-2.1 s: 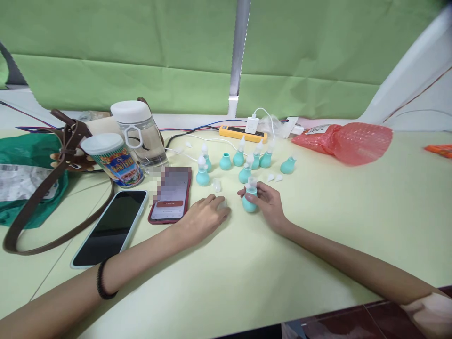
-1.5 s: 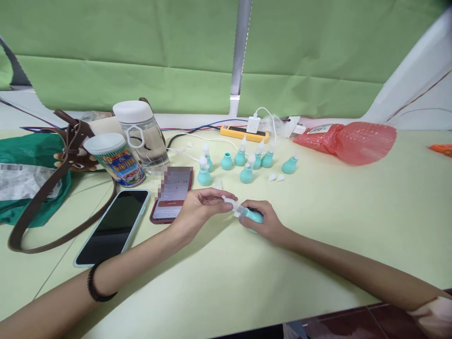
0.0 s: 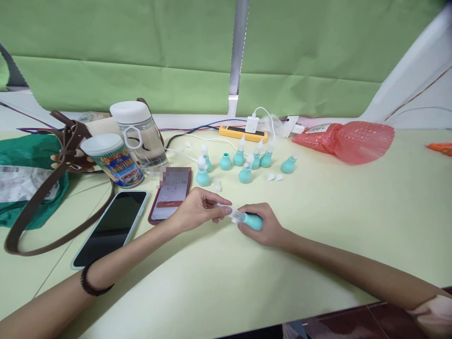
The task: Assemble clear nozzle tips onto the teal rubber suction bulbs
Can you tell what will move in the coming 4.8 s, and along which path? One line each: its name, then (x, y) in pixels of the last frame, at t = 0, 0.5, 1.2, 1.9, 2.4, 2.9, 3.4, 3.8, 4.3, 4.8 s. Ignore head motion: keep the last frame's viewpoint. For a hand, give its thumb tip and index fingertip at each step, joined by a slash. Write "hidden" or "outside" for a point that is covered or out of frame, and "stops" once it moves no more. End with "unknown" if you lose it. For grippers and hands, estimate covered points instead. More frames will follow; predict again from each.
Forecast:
teal rubber suction bulb: (254, 221) (255, 223) (253, 223) (261, 193) (272, 166) stops
translucent white nozzle tip: (226, 208) (226, 215) (225, 216) (263, 170) (275, 151) (283, 151) hidden hidden hidden hidden
clear plastic nozzle connector: (217, 186) (217, 186) (217, 186) (216, 187) (216, 188) (229, 212) (233, 207) (235, 206) (233, 211) (233, 213)
left hand: (232, 212)/(234, 207) (229, 217)/(236, 214) (230, 220)/(238, 218) (227, 197)/(236, 186) (230, 215)/(232, 202) (231, 214)/(237, 209) (227, 204)/(228, 194) (231, 208)/(230, 198) (211, 177)/(217, 173) (183, 145)/(188, 142)
right hand: (239, 224)/(237, 225) (236, 223)/(240, 232) (235, 224)/(233, 230) (257, 188)/(258, 186) (274, 159)/(277, 157) (276, 160)/(283, 157) (249, 205)/(242, 186) (240, 213)/(234, 202) (238, 213)/(232, 209) (236, 216)/(231, 212)

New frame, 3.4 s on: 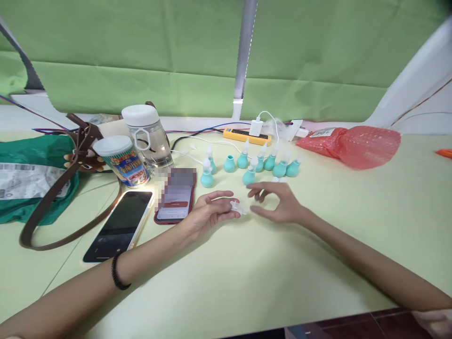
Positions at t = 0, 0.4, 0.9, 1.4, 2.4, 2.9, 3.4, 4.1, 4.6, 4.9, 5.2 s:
clear plastic nozzle connector: (238, 208) (240, 207) (238, 212) (238, 215) (237, 215) (248, 192) (245, 191) (189, 143) (192, 147) stops
clear plastic nozzle connector: (193, 147) (193, 147) (193, 147) (192, 145) (208, 125) (234, 204) (239, 220) (238, 220) (235, 214) (237, 217) (229, 210)
left hand: (232, 206)/(233, 195) (236, 209)/(235, 200) (218, 179)/(223, 175) (189, 147)/(194, 144) (206, 117)/(209, 111) (240, 206)/(240, 195) (244, 226)/(246, 213) (242, 225)/(246, 214) (241, 221)/(239, 208) (244, 227)/(242, 210) (235, 213)/(236, 201)
right hand: (254, 207)/(247, 189) (245, 214)/(239, 203) (242, 215)/(237, 210) (241, 217)/(236, 214) (241, 218)/(236, 214) (248, 197)/(246, 190) (247, 194)/(244, 189) (187, 143)/(192, 141) (269, 175)/(269, 180) (278, 182)/(280, 188) (276, 185)/(268, 183)

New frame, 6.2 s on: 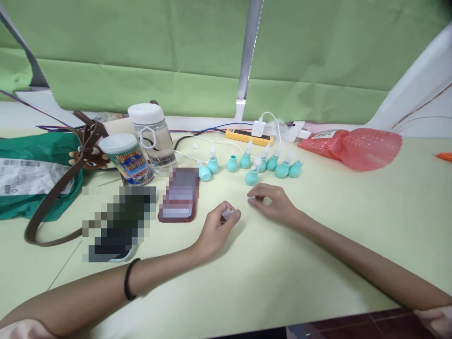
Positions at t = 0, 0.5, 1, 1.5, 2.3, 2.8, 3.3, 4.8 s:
teal rubber suction bulb: (232, 164) (232, 171) (231, 180) (230, 190) (245, 219) (244, 221) (246, 220) (245, 230)
translucent white nozzle tip: (252, 198) hidden hidden hidden (259, 214) (260, 216) (262, 206) hidden
clear plastic nozzle connector: (227, 215) (228, 216) (228, 214) (223, 213) (228, 206) (237, 205) (232, 202) (231, 215)
left hand: (239, 211)/(234, 221) (239, 212)/(234, 221) (239, 210)/(234, 218) (233, 207)/(230, 214) (235, 209)/(226, 202) (243, 211)/(241, 192) (243, 208)/(239, 202) (241, 216)/(234, 220)
right hand: (251, 200)/(249, 199) (230, 152)/(226, 149) (230, 163)/(229, 159) (234, 189)/(235, 184) (240, 228)/(238, 214) (239, 229)/(237, 219) (259, 215)/(261, 204) (237, 238)/(240, 230)

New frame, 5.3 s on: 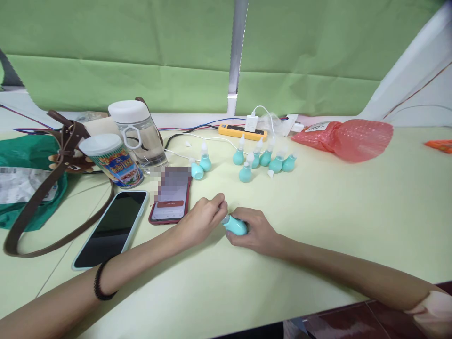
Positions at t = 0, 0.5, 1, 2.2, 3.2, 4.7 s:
teal rubber suction bulb: (237, 226) (242, 236) (244, 235) (248, 224) (243, 231) (216, 231)
clear plastic nozzle connector: (225, 219) (228, 229) (231, 237) (223, 223) (225, 226) (235, 213)
left hand: (223, 208)/(219, 215) (229, 207)/(222, 223) (231, 219)/(227, 234) (223, 198)/(223, 216) (224, 211)/(225, 225) (241, 219)/(235, 224)
right hand: (232, 233)/(235, 231) (236, 236)/(236, 233) (239, 256)/(236, 247) (233, 231)/(240, 223) (233, 224)/(238, 233) (244, 199)/(228, 195)

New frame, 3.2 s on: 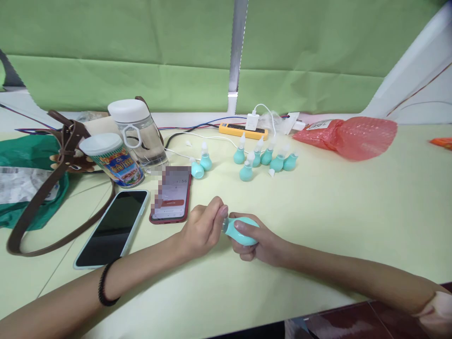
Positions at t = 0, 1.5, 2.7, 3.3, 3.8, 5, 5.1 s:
teal rubber suction bulb: (243, 231) (216, 230) (219, 234) (219, 231) (235, 171) (230, 161) (230, 161)
teal rubber suction bulb: (198, 170) (198, 170) (198, 170) (198, 170) (198, 170) (218, 167) (221, 167)
teal rubber suction bulb: (206, 163) (206, 163) (206, 163) (206, 163) (206, 163) (219, 155) (220, 156)
translucent white nozzle tip: hidden (243, 208) (246, 209) (239, 209) (243, 139) (232, 144) (232, 144)
clear plastic nozzle connector: (225, 225) (235, 212) (238, 215) (233, 214) (239, 154) (231, 151) (231, 151)
left hand: (224, 210)/(224, 224) (241, 219)/(235, 223) (241, 219)/(238, 228) (238, 216)/(236, 225) (222, 192)/(226, 170) (220, 173)/(214, 155) (223, 175)/(220, 152)
right hand: (233, 223)/(239, 232) (244, 198)/(228, 194) (250, 197)/(233, 188) (241, 201)/(233, 201) (241, 145)/(242, 145) (277, 160)/(276, 160) (276, 176)/(275, 170)

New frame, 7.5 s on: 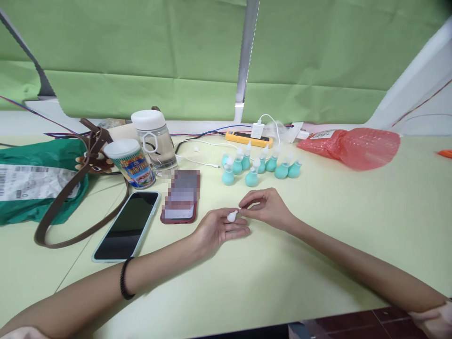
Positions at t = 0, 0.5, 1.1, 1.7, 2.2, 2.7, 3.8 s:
teal rubber suction bulb: (294, 170) (294, 170) (294, 171) (268, 208) (270, 216) (269, 222) (270, 224)
translucent white nozzle tip: (232, 217) (228, 223) (222, 214) (230, 206) (235, 212) (237, 218) (238, 216)
left hand: (233, 215)/(242, 213) (236, 211)/(241, 211) (234, 217)/(237, 215) (237, 215)/(235, 199) (237, 220)/(238, 209) (236, 220)/(245, 214) (240, 222)/(243, 218)
right hand: (241, 212)/(239, 209) (249, 204)/(246, 204) (294, 168)/(301, 163) (259, 214)/(259, 200) (259, 216)/(255, 212) (260, 219)/(255, 223) (256, 223)/(257, 227)

